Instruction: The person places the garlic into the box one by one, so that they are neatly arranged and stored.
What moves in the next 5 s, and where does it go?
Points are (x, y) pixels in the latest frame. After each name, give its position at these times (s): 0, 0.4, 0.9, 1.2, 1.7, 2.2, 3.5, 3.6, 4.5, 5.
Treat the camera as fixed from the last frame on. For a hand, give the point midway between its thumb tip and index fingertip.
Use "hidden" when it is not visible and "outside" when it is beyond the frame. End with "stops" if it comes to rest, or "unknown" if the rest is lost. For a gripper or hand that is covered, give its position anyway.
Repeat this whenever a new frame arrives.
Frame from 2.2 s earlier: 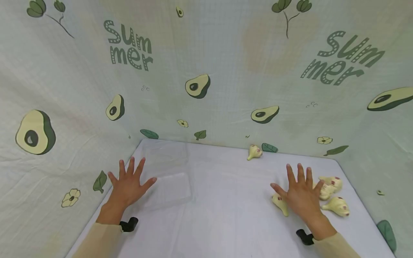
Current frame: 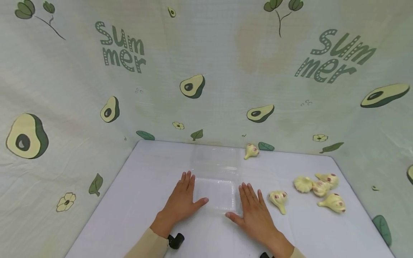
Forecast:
left hand: (200, 190) (197, 188) (190, 182) (189, 182) stops

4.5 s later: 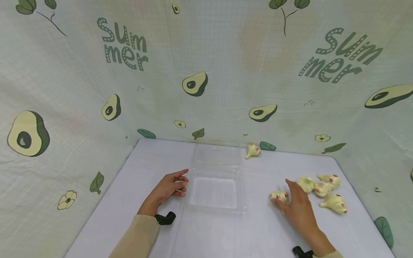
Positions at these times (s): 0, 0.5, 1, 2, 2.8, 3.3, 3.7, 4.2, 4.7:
garlic bulb: (279, 197) (279, 197) (281, 196) (284, 191) (284, 189) (281, 187) (274, 182) (260, 174) (238, 169)
right hand: (283, 193) (282, 195) (283, 197) (289, 192) (287, 190) (283, 188) (278, 181) (265, 174) (243, 168)

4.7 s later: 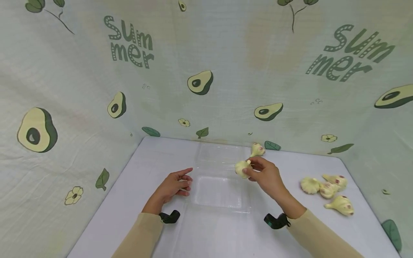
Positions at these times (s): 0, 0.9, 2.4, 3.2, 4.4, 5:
garlic bulb: (243, 168) (206, 174) (203, 179) stops
right hand: (247, 167) (207, 173) (204, 178) (214, 171) (263, 143) (259, 148)

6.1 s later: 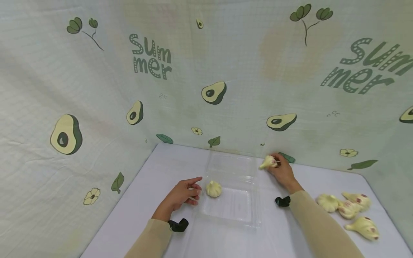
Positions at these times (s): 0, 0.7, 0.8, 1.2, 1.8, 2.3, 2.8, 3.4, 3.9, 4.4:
garlic bulb: (269, 162) (271, 162) (271, 162) (272, 167) (272, 172) (270, 173) (269, 174) (266, 175) (266, 177) (258, 179)
right hand: (273, 163) (276, 163) (275, 163) (274, 166) (272, 172) (272, 173) (272, 173) (270, 176) (268, 176) (262, 177)

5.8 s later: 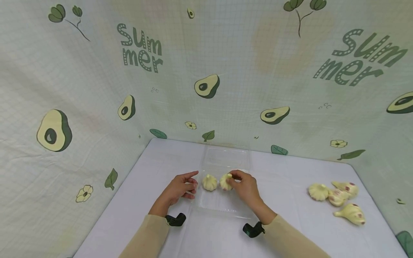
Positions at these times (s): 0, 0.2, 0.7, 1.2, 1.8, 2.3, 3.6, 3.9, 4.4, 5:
right hand: (229, 179) (228, 181) (227, 183) (226, 184) (226, 183) (226, 182) (292, 176) (316, 184) (329, 189) (325, 190)

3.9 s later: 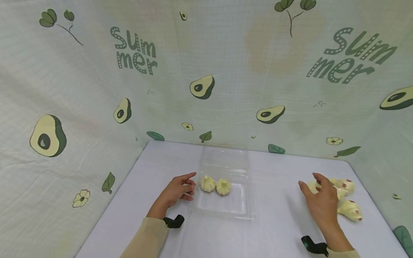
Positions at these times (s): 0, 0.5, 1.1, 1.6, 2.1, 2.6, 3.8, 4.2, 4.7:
garlic bulb: (314, 187) (314, 187) (313, 188) (307, 187) (302, 188) (287, 186) (248, 179) (243, 181) (239, 187)
right hand: (312, 181) (325, 185) (321, 186) (314, 187) (310, 185) (294, 183) (255, 177) (248, 181) (243, 186)

